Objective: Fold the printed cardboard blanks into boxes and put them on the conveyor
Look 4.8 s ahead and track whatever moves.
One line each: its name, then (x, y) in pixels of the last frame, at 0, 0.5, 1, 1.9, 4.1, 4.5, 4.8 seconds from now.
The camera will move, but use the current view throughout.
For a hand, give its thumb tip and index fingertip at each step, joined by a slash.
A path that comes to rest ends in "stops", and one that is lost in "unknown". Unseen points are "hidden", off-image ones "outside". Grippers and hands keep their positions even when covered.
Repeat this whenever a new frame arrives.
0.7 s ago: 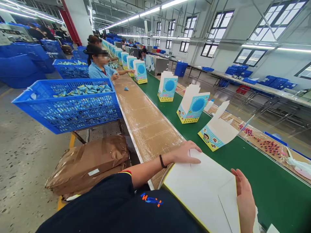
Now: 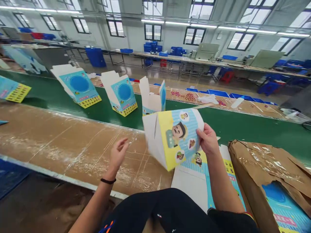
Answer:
blue and yellow printed cardboard box: (173, 137) (200, 108) (168, 109) stops
blue and yellow printed cardboard box: (199, 179) (199, 179) (199, 179) (213, 178) (164, 155) (159, 153) (152, 162)
left hand: (129, 144)/(128, 140) (139, 179)/(138, 168) (138, 177)/(138, 168) (157, 180)/(155, 180) (125, 134)/(133, 123) (137, 122)/(140, 125) (152, 143)/(147, 132)
right hand: (194, 129)/(192, 126) (192, 124)/(192, 120) (215, 160)/(218, 162) (229, 164)/(235, 173) (174, 147)/(164, 139) (172, 147)/(161, 148) (178, 148)/(168, 148)

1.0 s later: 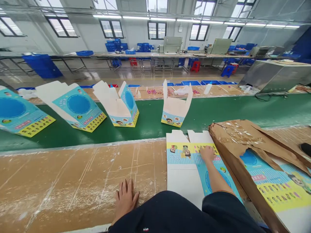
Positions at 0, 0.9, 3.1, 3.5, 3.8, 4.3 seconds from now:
blue and yellow printed cardboard box: (195, 167) (199, 171) (144, 170) (136, 172) (120, 197) (134, 174)
left hand: (134, 191)/(131, 181) (153, 187)/(152, 186) (88, 163)/(102, 141) (106, 138)/(114, 139) (133, 155)/(125, 144) (123, 155)/(117, 143)
right hand: (201, 146)/(204, 146) (213, 145)/(219, 150) (155, 154)/(143, 148) (155, 153)/(145, 157) (162, 150)/(152, 154) (152, 127)/(153, 112)

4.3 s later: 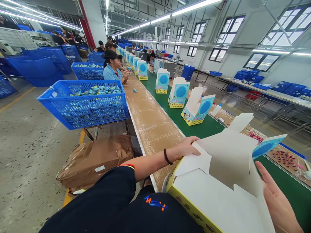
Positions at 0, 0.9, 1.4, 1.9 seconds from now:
blue and yellow printed cardboard box: (219, 184) (209, 193) (214, 197) (191, 180)
left hand: (201, 157)/(201, 145) (203, 177)/(211, 160) (207, 167)/(209, 157) (195, 145)/(196, 139)
right hand: (245, 172)/(251, 159) (220, 183)/(220, 161) (241, 167)/(234, 157) (226, 183)/(213, 176)

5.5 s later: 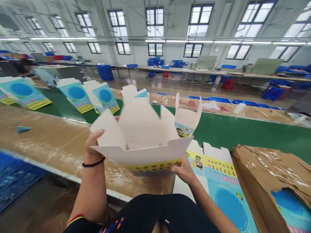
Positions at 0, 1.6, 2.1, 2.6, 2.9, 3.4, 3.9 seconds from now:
blue and yellow printed cardboard box: (143, 139) (170, 154) (168, 172) (163, 170) (163, 171) stops
left hand: (108, 128)/(115, 115) (151, 152)/(148, 142) (153, 156)/(151, 145) (153, 153)/(151, 144) (152, 153)/(151, 147) (154, 166)/(153, 151) (154, 167)/(152, 150)

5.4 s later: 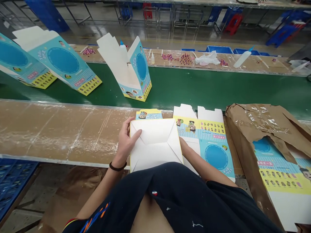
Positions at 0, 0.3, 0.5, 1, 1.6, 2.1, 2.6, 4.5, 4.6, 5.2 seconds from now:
blue and yellow printed cardboard box: (155, 142) (153, 140) (161, 93) (206, 65) (156, 62) stops
blue and yellow printed cardboard box: (204, 139) (204, 139) (204, 139) (204, 139) (199, 136) (197, 140) (209, 132) (131, 150) (131, 150) (134, 147)
left hand: (142, 128)/(135, 118) (133, 128)/(126, 116) (122, 124)/(118, 115) (154, 154)/(152, 149) (173, 143)/(172, 140) (176, 140)/(175, 140) (176, 136)/(172, 137) (128, 98)/(137, 100) (137, 107)/(140, 107) (134, 119)/(127, 109)
right hand: (172, 126)/(163, 131) (170, 120)/(166, 128) (188, 95)/(188, 95) (202, 91)/(197, 90) (217, 129)/(221, 133) (218, 127)/(222, 131) (233, 119)/(229, 125) (153, 131)/(160, 131) (152, 132)/(160, 132) (176, 101)/(175, 83)

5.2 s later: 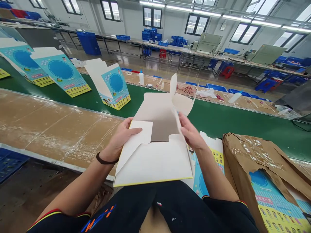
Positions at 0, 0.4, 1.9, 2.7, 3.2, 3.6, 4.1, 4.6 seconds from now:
blue and yellow printed cardboard box: (155, 146) (156, 151) (147, 143) (216, 114) (212, 113) stops
blue and yellow printed cardboard box: (209, 163) (209, 163) (209, 163) (209, 163) (200, 157) (206, 152) hidden (145, 136)
left hand: (143, 130)/(138, 121) (143, 130)/(141, 125) (104, 121)/(105, 110) (150, 156)/(148, 156) (169, 159)/(167, 156) (167, 153)/(163, 153) (156, 131)/(156, 128) (104, 96)/(89, 86)
right hand: (181, 122)/(180, 107) (168, 133)/(166, 125) (183, 126)/(180, 125) (213, 125)/(212, 122) (218, 160)/(220, 165) (222, 149)/(223, 156) (232, 145)/(227, 145) (171, 162)/(170, 140)

